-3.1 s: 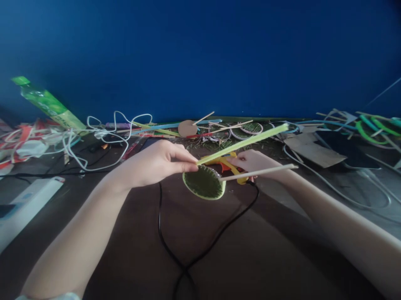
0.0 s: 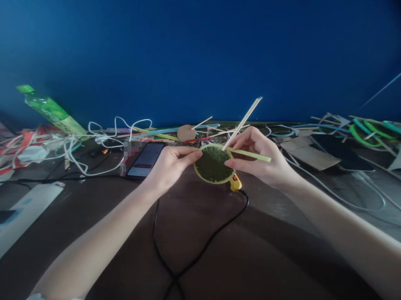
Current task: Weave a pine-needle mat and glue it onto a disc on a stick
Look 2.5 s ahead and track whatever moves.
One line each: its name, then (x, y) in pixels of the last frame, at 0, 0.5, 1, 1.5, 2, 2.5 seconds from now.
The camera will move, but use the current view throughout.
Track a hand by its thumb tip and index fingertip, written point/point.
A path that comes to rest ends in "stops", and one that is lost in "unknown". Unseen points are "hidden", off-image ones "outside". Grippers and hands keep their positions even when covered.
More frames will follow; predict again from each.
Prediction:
green pine-needle disc on a stick with light green trim: (214, 164) (215, 192) (215, 202) (212, 192) (211, 182) (211, 181)
yellow hot glue gun: (234, 179) (234, 179) (234, 179) (234, 179) (225, 166) (236, 125)
left hand: (206, 154)/(208, 153) (212, 175)/(214, 174) (213, 188)/(214, 188) (208, 179)/(208, 183) (205, 172)/(204, 176) (203, 171)/(204, 174)
right hand: (227, 163)/(240, 152) (220, 179)/(225, 172) (216, 187)/(221, 181) (228, 152)/(227, 159) (224, 176)/(235, 175) (239, 140)/(240, 138)

